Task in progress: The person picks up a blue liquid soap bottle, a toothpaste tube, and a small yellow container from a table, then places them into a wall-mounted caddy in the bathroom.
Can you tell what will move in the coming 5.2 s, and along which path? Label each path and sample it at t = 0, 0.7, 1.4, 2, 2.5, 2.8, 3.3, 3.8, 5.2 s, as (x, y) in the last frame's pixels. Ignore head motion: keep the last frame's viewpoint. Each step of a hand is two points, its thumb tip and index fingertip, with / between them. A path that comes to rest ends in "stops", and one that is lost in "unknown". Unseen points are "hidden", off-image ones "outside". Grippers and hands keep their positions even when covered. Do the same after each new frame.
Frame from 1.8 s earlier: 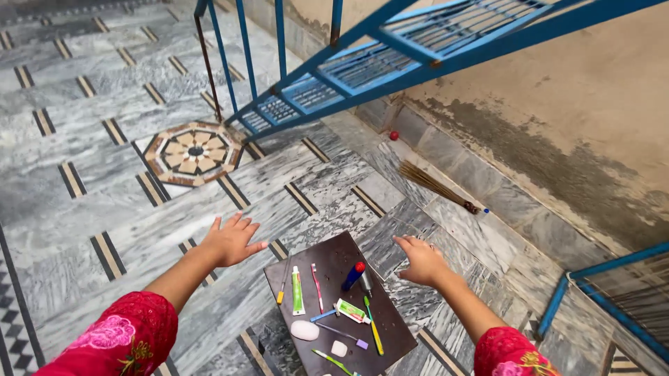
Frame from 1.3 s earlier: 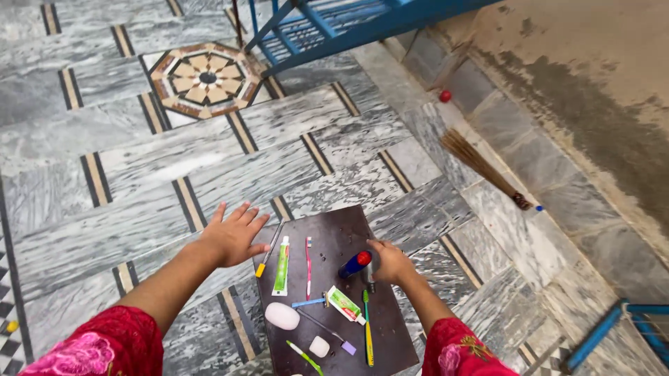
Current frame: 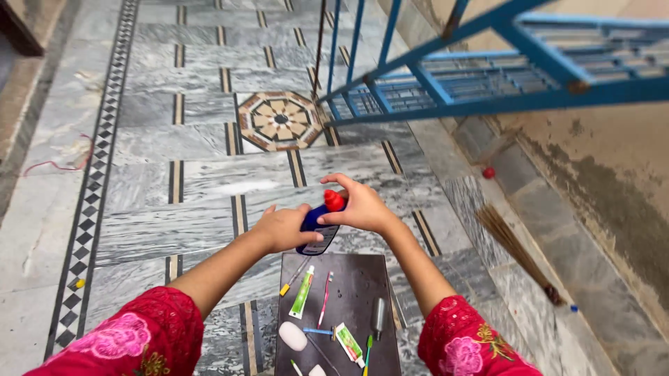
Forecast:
blue cleaner bottle with red cap: (320, 225) (9, 210) outside outside hidden hidden hidden hidden hidden
left hand: (320, 242)/(308, 216) outside outside unknown
right hand: (322, 222)/(323, 181) outside outside unknown

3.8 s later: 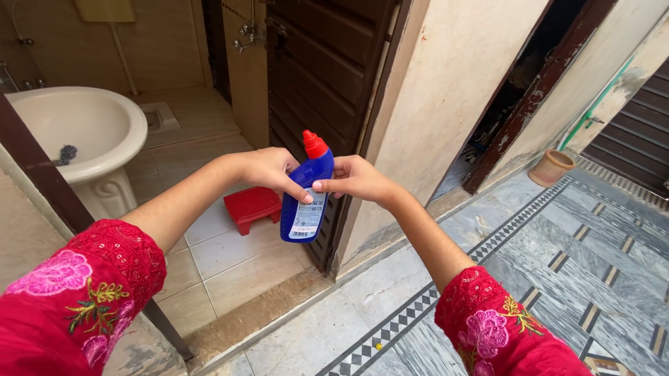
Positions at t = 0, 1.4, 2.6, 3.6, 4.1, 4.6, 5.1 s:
blue cleaner bottle with red cap: (306, 191) (311, 156) (221, 91) (189, 53) (148, 51) (88, 69) (54, 99)
left hand: (306, 203)/(296, 195) (317, 161)/(304, 160) (221, 89)/(223, 96) (192, 49)/(193, 56) (153, 43)/(153, 53) (92, 60)/(93, 69) (55, 90)/(55, 102)
right hand: (317, 186)/(314, 180) (323, 150)/(315, 147) (226, 78)/(225, 81) (194, 43)/(191, 47) (155, 43)/(154, 49) (96, 59)/(98, 66) (62, 88)/(60, 95)

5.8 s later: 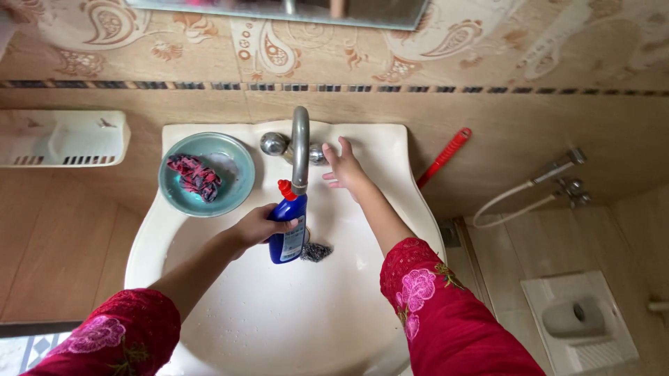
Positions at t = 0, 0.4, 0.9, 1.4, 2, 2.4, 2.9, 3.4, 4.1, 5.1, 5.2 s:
blue cleaner bottle with red cap: (287, 226) (287, 228) (290, 235) (303, 243) (302, 267) (244, 262) (200, 263) (190, 275) (220, 292) (203, 280) (204, 278)
pink and black scrubbing cloth: (194, 175) (194, 175) (194, 175) (194, 175) (194, 175) (194, 175) (182, 167) (208, 239) (251, 247) (225, 246) (236, 241)
left hand: (297, 223)/(290, 216) (295, 223)/(287, 217) (298, 229)/(289, 225) (313, 236)/(306, 231) (304, 266)/(302, 253) (247, 255)/(253, 249) (203, 258)/(210, 254) (185, 217)/(212, 235) (212, 231)/(234, 253) (207, 212)/(230, 241) (202, 209)/(226, 241)
right hand: (324, 146)/(341, 139) (312, 143)/(312, 162) (304, 144)/(311, 138) (324, 168)/(320, 168) (285, 229)/(282, 235) (219, 216)/(217, 208) (192, 169)/(178, 165) (207, 231)/(206, 213) (223, 269)/(234, 237) (194, 256)/(214, 221) (198, 249)/(226, 224)

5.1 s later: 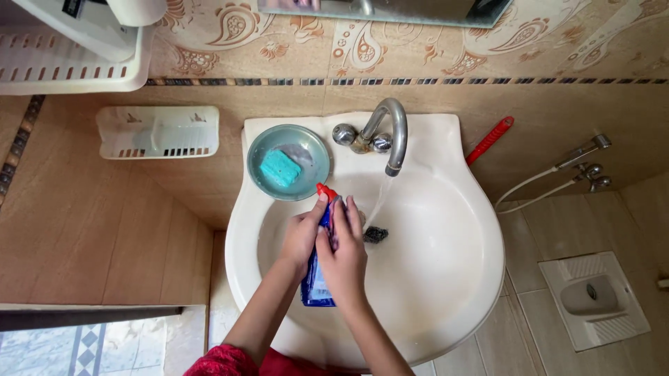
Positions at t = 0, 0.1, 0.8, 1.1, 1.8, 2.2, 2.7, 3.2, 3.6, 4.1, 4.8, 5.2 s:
blue cleaner bottle with red cap: (321, 253) (323, 251) (344, 239) (334, 247) (307, 200) (306, 209) (272, 165) (262, 186) (338, 228) (377, 217) (371, 201) (368, 213)
pink and black scrubbing cloth: (340, 222) (343, 219) (368, 219) (359, 182) (326, 231) (343, 226) (320, 178) (272, 154) stops
left hand: (324, 193)/(336, 219) (321, 191)/(333, 219) (348, 208)/(349, 212) (341, 222)/(356, 232) (297, 182)/(318, 198) (285, 174)/(297, 201) (277, 165)/(278, 161) (278, 182)/(271, 173) (354, 212)/(350, 218) (371, 172)/(367, 200) (386, 184)/(375, 175) (366, 173)/(393, 187)
right hand: (321, 230)/(335, 200) (321, 225)/(335, 204) (355, 204)/(359, 201) (335, 184)/(345, 171) (304, 249)/(300, 218) (319, 220)/(316, 214) (286, 170)/(306, 201) (315, 152)/(308, 148) (372, 179)/(360, 181) (383, 191)/(376, 197) (392, 177)/(372, 182) (367, 212)/(376, 182)

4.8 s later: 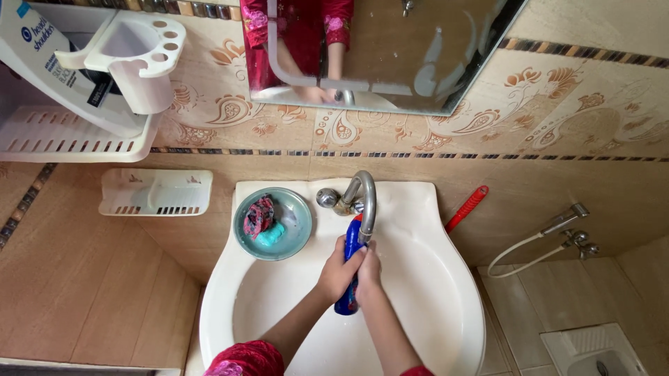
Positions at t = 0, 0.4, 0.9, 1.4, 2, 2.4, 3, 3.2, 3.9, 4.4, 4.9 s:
blue cleaner bottle with red cap: (351, 266) (345, 278) (346, 284) (354, 278) (350, 288) (353, 277) (319, 281) (300, 276) (324, 277) (324, 269) (319, 278)
chrome tap knob: (358, 205) (358, 205) (358, 205) (358, 205) (358, 205) (358, 205) (358, 205) (358, 205) (371, 207) (358, 209) (358, 209)
left hand: (362, 251)/(354, 241) (345, 239)/(371, 253) (352, 242)/(351, 257) (372, 243)/(362, 247) (380, 268)/(367, 249) (363, 259)/(353, 244) (335, 271)/(331, 244) (309, 262)/(304, 235) (335, 262)/(321, 242) (336, 253)/(318, 237) (329, 260)/(308, 241)
right hand: (372, 243)/(354, 247) (342, 278)/(352, 249) (359, 252)/(352, 251) (380, 240)/(358, 256) (370, 259)/(355, 256) (376, 249)/(361, 250) (330, 295)/(325, 285) (293, 303)/(295, 286) (369, 217)/(362, 203) (358, 235)/(359, 238) (373, 227)/(362, 215)

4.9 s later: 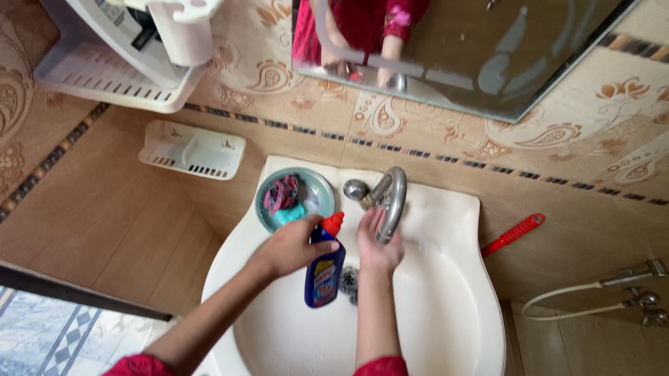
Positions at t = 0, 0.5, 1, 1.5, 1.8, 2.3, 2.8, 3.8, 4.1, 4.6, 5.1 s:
blue cleaner bottle with red cap: (324, 263) (325, 264) (323, 260) (317, 260) (297, 265) (182, 270) outside outside outside outside outside
chrome tap knob: (386, 204) (386, 204) (395, 204) (399, 201) (395, 201) (366, 210) (366, 210) hidden hidden hidden hidden
left hand: (338, 247)/(321, 223) (338, 251)/(325, 229) (335, 248)/(323, 225) (331, 245)/(317, 219) (312, 241)/(297, 223) (209, 233)/(213, 215) outside/(10, 115) (25, 30)/(25, 36) (70, 5)/(66, 8) (115, 47)/(102, 32) (28, 109)/(15, 74)
right hand: (397, 225)/(388, 209) (375, 236)/(376, 241) (384, 199)/(393, 192) (397, 194)/(398, 205) (392, 192)/(392, 200) (278, 263)/(275, 263) (57, 145)/(71, 111) (90, 29)/(125, 35) (61, 29)/(111, 13) (102, 84)/(133, 45) (35, 116)/(29, 85)

